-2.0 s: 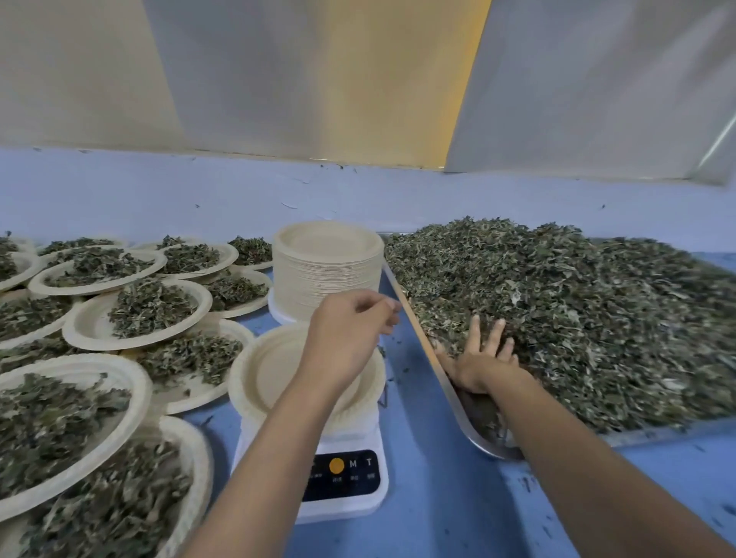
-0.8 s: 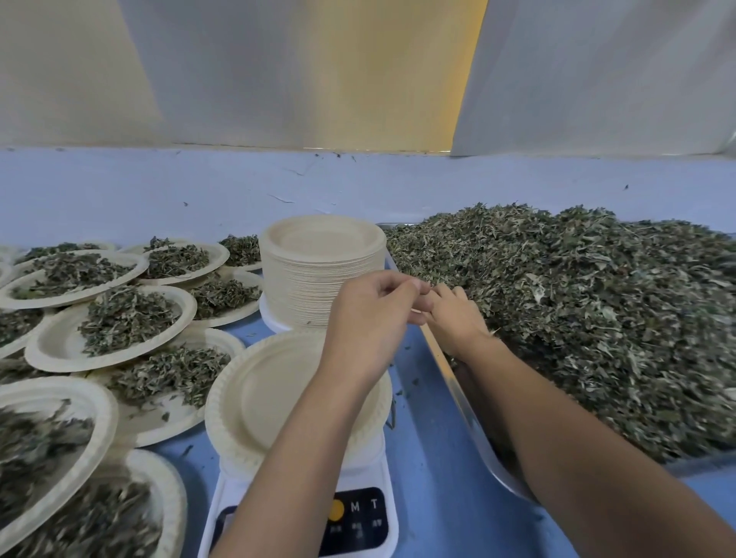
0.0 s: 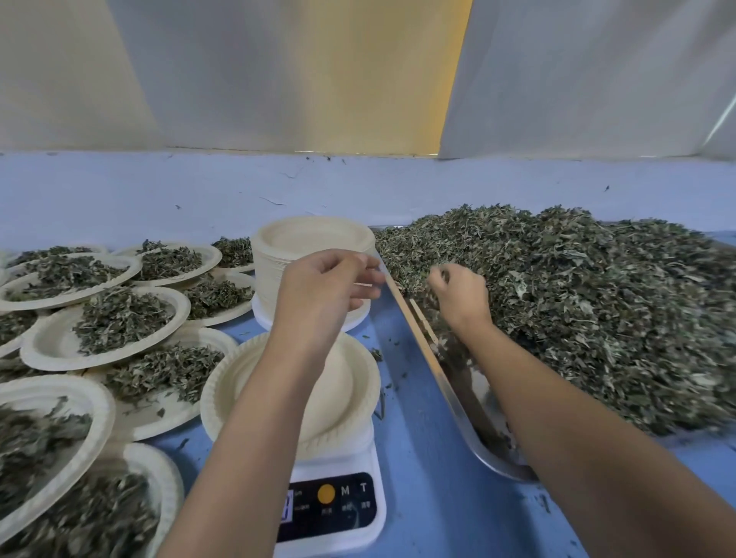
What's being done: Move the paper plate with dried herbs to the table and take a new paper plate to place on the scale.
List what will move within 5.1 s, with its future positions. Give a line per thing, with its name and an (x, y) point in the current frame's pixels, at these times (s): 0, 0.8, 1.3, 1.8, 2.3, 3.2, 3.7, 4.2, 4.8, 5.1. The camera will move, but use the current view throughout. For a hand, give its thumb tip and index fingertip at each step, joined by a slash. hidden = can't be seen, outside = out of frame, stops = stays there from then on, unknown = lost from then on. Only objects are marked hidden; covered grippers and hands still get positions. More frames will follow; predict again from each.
handful of dried herbs: (443, 288) (289, 348) (282, 382) (278, 393) stops
left hand: (359, 259)/(382, 263) (223, 249)/(251, 252) (219, 249)/(246, 249) (219, 252)/(246, 252) (228, 254)/(255, 257) (287, 266)/(313, 269) (416, 267)/(440, 272) (402, 274)/(427, 278) (381, 272)/(404, 278) (387, 276)/(410, 280)
right hand: (437, 267)/(435, 290) (257, 286)/(270, 321) (251, 299)/(250, 344) (282, 250)/(268, 284) (295, 238)/(277, 263) (389, 263)/(370, 260) (471, 311)/(499, 272) (438, 295)/(443, 305) (415, 322)/(411, 296) (436, 303)/(429, 298)

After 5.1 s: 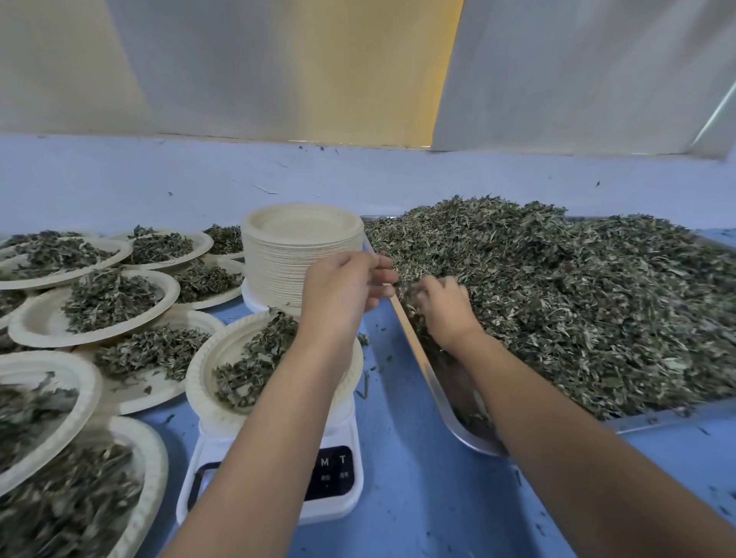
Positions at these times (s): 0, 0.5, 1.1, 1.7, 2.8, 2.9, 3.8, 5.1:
large clump of dried herbs: (425, 306) (434, 232) (261, 281) (292, 266) (306, 243) (307, 244) (304, 243) (458, 325)
left hand: (371, 258)/(393, 262) (338, 262)/(358, 258) (225, 207)/(229, 197) (221, 245)/(219, 242) (235, 251)/(227, 255) (239, 247)/(228, 252) (252, 247)/(244, 251) (449, 296)/(467, 288)
right hand: (424, 290)/(417, 286) (450, 210)/(444, 198) (251, 238)/(237, 236) (287, 223)/(273, 224) (311, 196)/(298, 189) (312, 196)/(298, 190) (314, 196)/(300, 189) (480, 293)/(457, 277)

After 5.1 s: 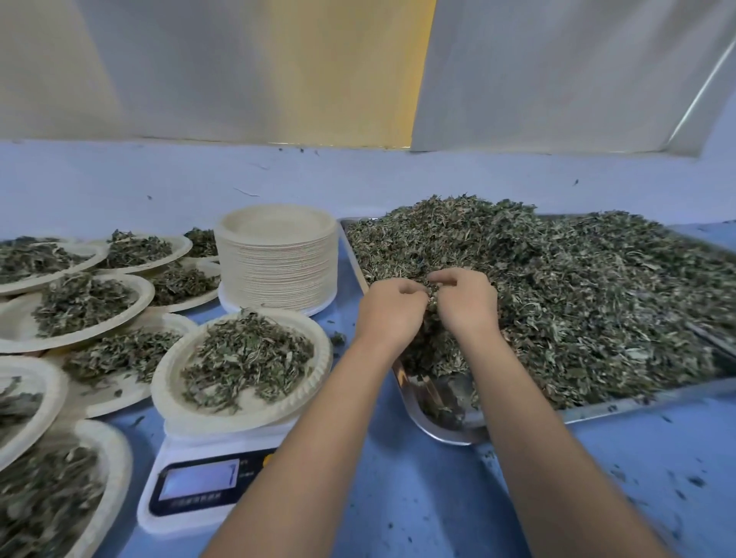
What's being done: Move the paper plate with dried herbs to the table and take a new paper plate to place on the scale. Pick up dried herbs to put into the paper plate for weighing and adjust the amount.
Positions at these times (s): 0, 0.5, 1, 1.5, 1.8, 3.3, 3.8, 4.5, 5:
beige paper plate: (241, 370) (241, 370) (241, 370) (246, 369) (234, 356) outside outside outside outside
handful of dried herbs: (245, 361) (245, 361) (245, 361) (247, 360) (233, 348) outside outside outside outside
left hand: (420, 294)/(437, 285) (387, 286)/(410, 277) (158, 283)/(182, 258) (170, 323)/(189, 299) (172, 334)/(166, 298) outside unknown
right hand: (451, 290)/(430, 275) (411, 267)/(405, 253) (311, 278)/(300, 274) (310, 299)/(292, 289) (289, 292)/(278, 275) outside outside outside outside

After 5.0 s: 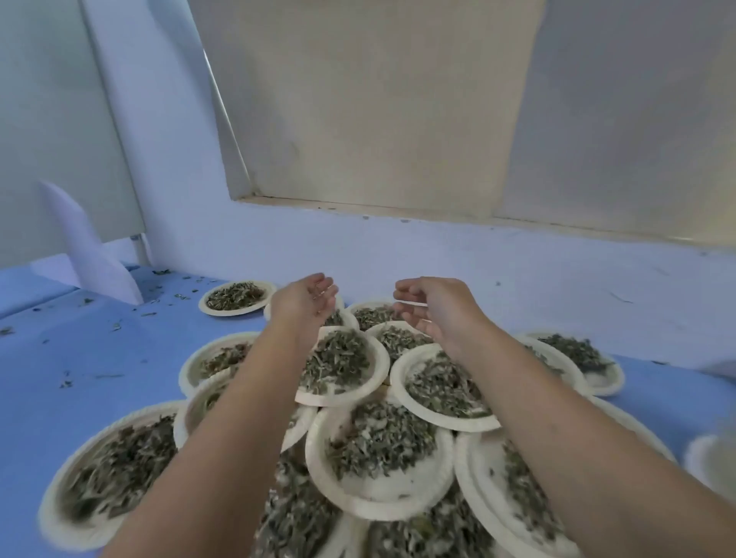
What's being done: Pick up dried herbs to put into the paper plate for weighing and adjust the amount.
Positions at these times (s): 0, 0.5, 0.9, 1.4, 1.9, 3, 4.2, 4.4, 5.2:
left hand: (314, 285)/(326, 277) (730, 433)/outside outside outside outside outside outside outside outside
right hand: (415, 296)/(396, 290) outside outside outside outside outside outside outside outside

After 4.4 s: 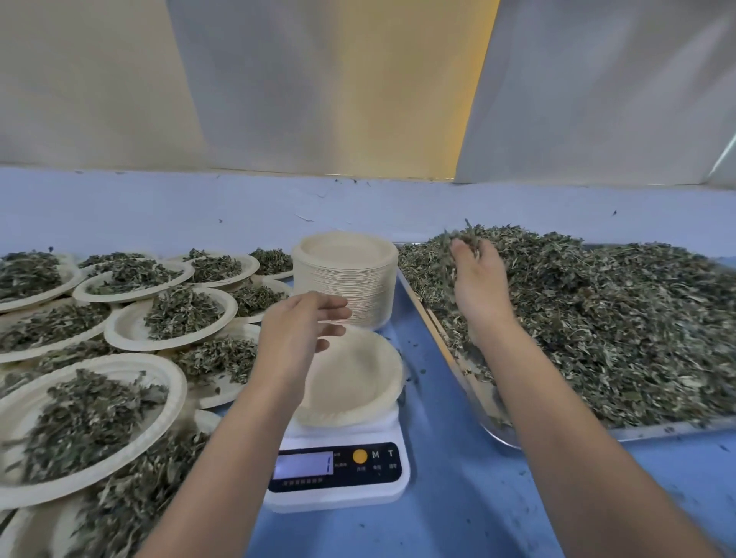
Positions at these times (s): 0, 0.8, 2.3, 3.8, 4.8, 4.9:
handful of dried herbs: (457, 262) (333, 337) (333, 362) stops
left hand: (322, 299)/(346, 302) (258, 284)/(283, 283) (263, 295)/(289, 292) (265, 299)/(290, 295) stops
right hand: (457, 234)/(452, 236) (319, 301)/(323, 285) (344, 302)/(325, 276) (350, 260)/(335, 259) (360, 260)/(341, 259) (359, 260)/(340, 260)

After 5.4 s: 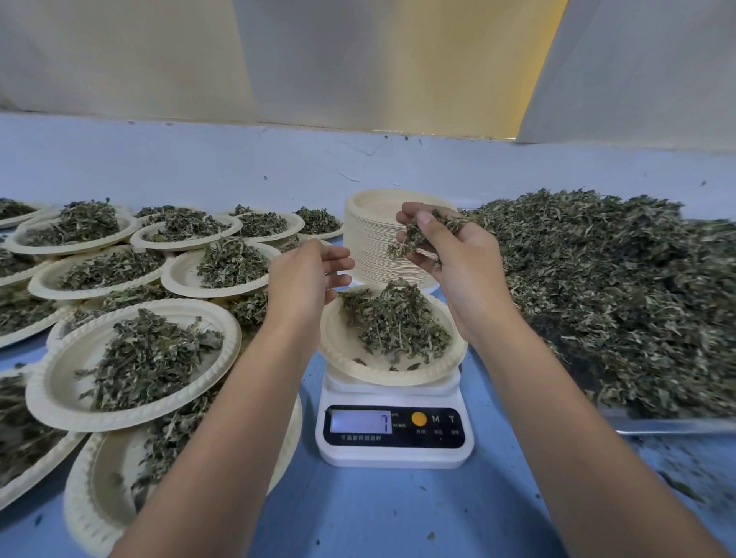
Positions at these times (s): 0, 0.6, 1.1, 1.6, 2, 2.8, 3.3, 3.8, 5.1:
small tuft of dried herbs: hidden hidden hidden hidden hidden hidden (405, 274) (380, 262) (334, 264)
left hand: (320, 252)/(347, 253) (351, 239)/(381, 238) (485, 264)/(503, 268) (496, 275)/(519, 278) (453, 256)/(478, 254) (321, 269)/(333, 247) (327, 257)/(347, 235) (343, 220)/(387, 226) (328, 243)/(345, 238)
right hand: (421, 216)/(406, 208) (423, 230)/(406, 223) (528, 270)/(513, 269) (539, 306)/(534, 313) (484, 260)/(472, 246) (403, 275)/(406, 259) (403, 267)/(396, 255) (382, 254)/(376, 233) (407, 253)/(398, 248)

